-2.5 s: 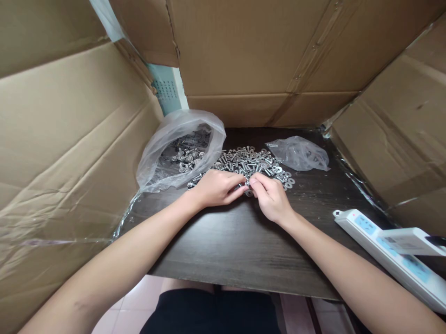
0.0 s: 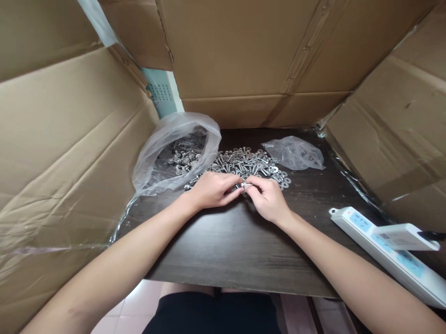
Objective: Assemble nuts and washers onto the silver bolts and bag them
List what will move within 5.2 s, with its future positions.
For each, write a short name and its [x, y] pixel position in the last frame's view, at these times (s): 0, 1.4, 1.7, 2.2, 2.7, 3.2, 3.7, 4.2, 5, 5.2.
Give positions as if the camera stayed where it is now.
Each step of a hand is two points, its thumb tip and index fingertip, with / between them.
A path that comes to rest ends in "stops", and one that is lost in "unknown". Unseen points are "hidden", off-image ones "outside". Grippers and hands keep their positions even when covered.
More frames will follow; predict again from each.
right hand: [246, 185]/[249, 196] [246, 183]/[247, 190] stops

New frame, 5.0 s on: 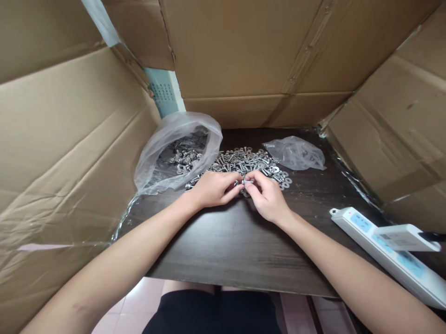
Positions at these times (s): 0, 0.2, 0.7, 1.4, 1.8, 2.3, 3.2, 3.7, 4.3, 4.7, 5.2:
silver bolt with washer and nut: [242, 183] [242, 183] [243, 185] [243, 185] [242, 184] [242, 182] [242, 184] [244, 183] [200, 154] [192, 152] hidden
left hand: [243, 187]/[238, 186] [243, 188]/[240, 185] [244, 188]/[238, 188] [243, 189]/[240, 187] [242, 187]/[238, 187] [242, 187]/[240, 185] [242, 186]/[242, 183] [242, 187]/[241, 183] [205, 150]/[197, 163] [195, 151]/[195, 149] [215, 180]/[215, 182]
right hand: [246, 183]/[246, 186] [247, 183]/[247, 188] [246, 184]/[247, 189] [247, 185]/[247, 187] [246, 185]/[247, 186] [246, 182]/[246, 186] [246, 182]/[246, 189] [247, 182]/[248, 190] [248, 182]/[247, 188] [242, 189]/[241, 192] [238, 196]/[221, 187]

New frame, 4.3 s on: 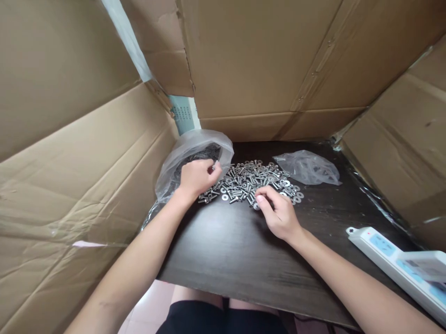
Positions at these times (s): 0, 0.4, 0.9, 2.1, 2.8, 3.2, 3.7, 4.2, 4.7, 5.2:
silver bolt: hidden hidden [233, 200] [233, 200] [241, 210] [247, 207] [247, 197] [247, 194] [247, 192] [251, 192]
flat silver washer: [225, 197] [225, 197] [221, 191] [224, 192] [230, 195] [237, 191] [243, 195] [245, 193] [246, 191] [249, 192]
left hand: [218, 164]/[210, 176] [208, 165]/[208, 162] [226, 192]/[226, 194] [226, 199]/[228, 196] [237, 198]/[237, 201] [237, 197]/[241, 193] [243, 199]/[245, 196] [248, 195]/[249, 194] [248, 193]/[252, 192] [249, 196]/[251, 192]
right hand: [257, 196]/[257, 202] [252, 202]/[251, 205] [248, 208]/[232, 199] [246, 206]/[237, 203] [246, 209]/[243, 211] [251, 202]/[245, 206] [252, 199]/[247, 203] [256, 197]/[245, 194] [253, 196]/[249, 195] [253, 194]/[251, 192]

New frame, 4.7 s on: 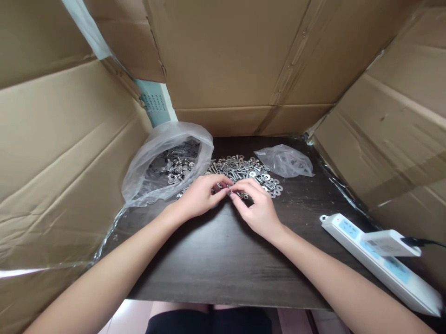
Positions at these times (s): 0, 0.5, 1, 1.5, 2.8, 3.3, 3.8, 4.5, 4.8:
small silver nut: hidden hidden hidden hidden [251, 178] [234, 188] [235, 185] [233, 188] [232, 189]
left hand: [229, 190]/[234, 188] [231, 193]/[233, 189] [237, 191]/[239, 184] [229, 186]/[227, 183] [230, 189]/[234, 187] [230, 189]/[234, 187] [229, 190]/[236, 178] [229, 191]/[230, 188] [229, 191]/[229, 191]
right hand: [235, 193]/[230, 193] [235, 191]/[232, 189] [240, 189]/[237, 193] [250, 188]/[246, 190] [252, 177]/[248, 177] [237, 190]/[236, 194] [238, 190]/[233, 188] stops

